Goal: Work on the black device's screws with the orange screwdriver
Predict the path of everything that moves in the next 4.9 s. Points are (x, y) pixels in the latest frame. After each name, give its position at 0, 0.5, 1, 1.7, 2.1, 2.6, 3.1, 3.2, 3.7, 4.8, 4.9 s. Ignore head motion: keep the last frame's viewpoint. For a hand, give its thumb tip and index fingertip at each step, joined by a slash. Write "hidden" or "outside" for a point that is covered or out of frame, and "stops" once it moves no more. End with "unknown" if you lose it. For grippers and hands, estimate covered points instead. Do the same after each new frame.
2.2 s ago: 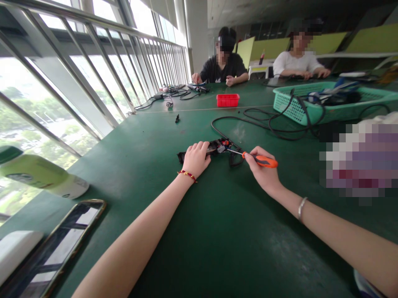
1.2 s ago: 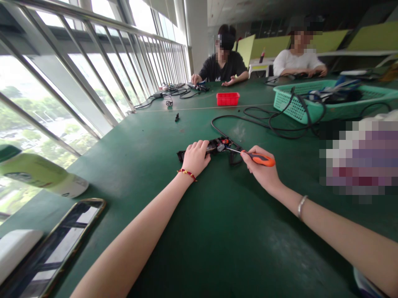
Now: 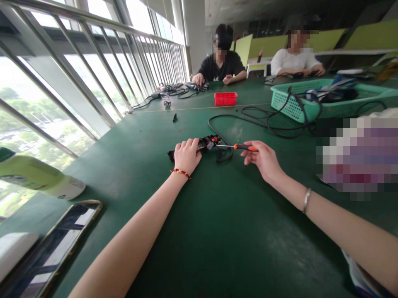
orange and black screwdriver: (239, 147) (240, 147) (241, 147) (240, 148) (240, 146) (236, 154) (229, 161) (231, 158) (236, 133) (254, 167) (252, 167)
black corded device: (196, 147) (196, 147) (196, 147) (195, 147) (195, 148) (195, 148) (198, 150) (199, 151) (199, 151) (205, 174) (205, 174)
left hand: (198, 152)/(200, 143) (197, 152)/(199, 143) (197, 152)/(199, 143) (197, 152)/(198, 142) (198, 152)/(199, 142) (200, 152)/(200, 143) (203, 154)/(201, 146) (202, 155)/(201, 147) (203, 155)/(202, 147) (212, 181)/(211, 170) (212, 180)/(211, 170)
right hand: (251, 142)/(246, 146) (250, 146)/(253, 143) (249, 146)/(253, 143) (247, 146)/(248, 148) (244, 150)/(250, 144) (238, 158)/(241, 151) (226, 168)/(227, 165) (226, 164)/(227, 161) (229, 135)/(233, 137) (238, 162)/(252, 171) (237, 161)/(251, 171)

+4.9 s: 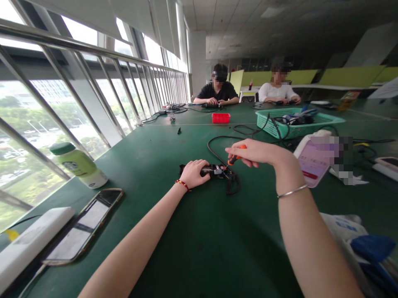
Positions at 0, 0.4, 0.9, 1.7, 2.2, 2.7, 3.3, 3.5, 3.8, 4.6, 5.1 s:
right hand: (225, 154)/(234, 161) (239, 160)/(241, 162) (243, 161)/(241, 155) (236, 157)/(239, 160) (241, 162)/(242, 159) (243, 166)/(242, 161) (237, 165)/(241, 163) (235, 161)/(240, 164) (237, 161)/(241, 163) (241, 162)/(241, 164) (238, 162)/(237, 164)

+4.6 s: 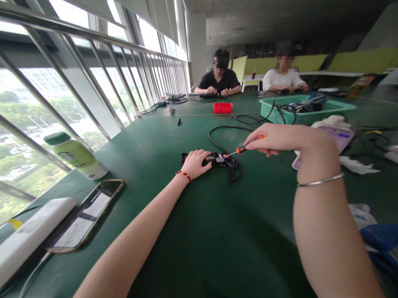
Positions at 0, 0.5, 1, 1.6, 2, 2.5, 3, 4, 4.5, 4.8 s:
orange and black screwdriver: (245, 147) (240, 147) (240, 147) (239, 147) (236, 148) (237, 146) (236, 144) (236, 142) (237, 144) (237, 147)
right hand: (245, 149)/(244, 152) (241, 149)/(240, 152) (241, 150)/(239, 152) (240, 151)/(236, 151) (231, 145)/(235, 152) (233, 143)/(236, 145) (233, 137)/(237, 143) (236, 140)/(238, 140) (237, 147)/(234, 142) (235, 143)/(236, 145)

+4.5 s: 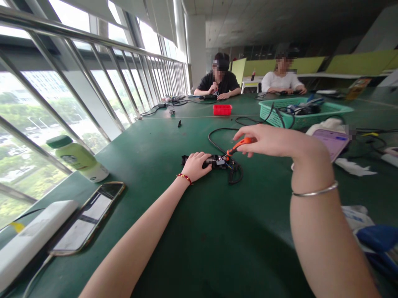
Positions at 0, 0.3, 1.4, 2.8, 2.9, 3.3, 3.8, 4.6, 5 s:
right hand: (236, 150)/(234, 145) (235, 146)/(236, 148) (232, 145)/(235, 151) (232, 153)/(227, 151) (230, 152)/(229, 154) (232, 147)/(230, 143) (231, 141)/(232, 145) (235, 150)/(231, 145) (234, 152)/(227, 142)

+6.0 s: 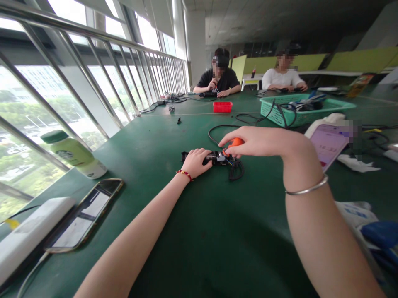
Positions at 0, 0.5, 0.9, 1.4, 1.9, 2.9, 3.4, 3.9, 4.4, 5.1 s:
orange and black screwdriver: (231, 149) (232, 145) (234, 142) (234, 141) (235, 141) (233, 141) (233, 144) (233, 143) (235, 141) (234, 140)
right hand: (226, 153)/(220, 149) (226, 133)/(230, 143) (231, 139)/(235, 142) (234, 139)/(231, 132) (235, 140)/(233, 132) (236, 144)/(230, 138) (232, 147)/(227, 144) (229, 137)/(231, 140) (230, 130)/(241, 145) (232, 138)/(229, 131)

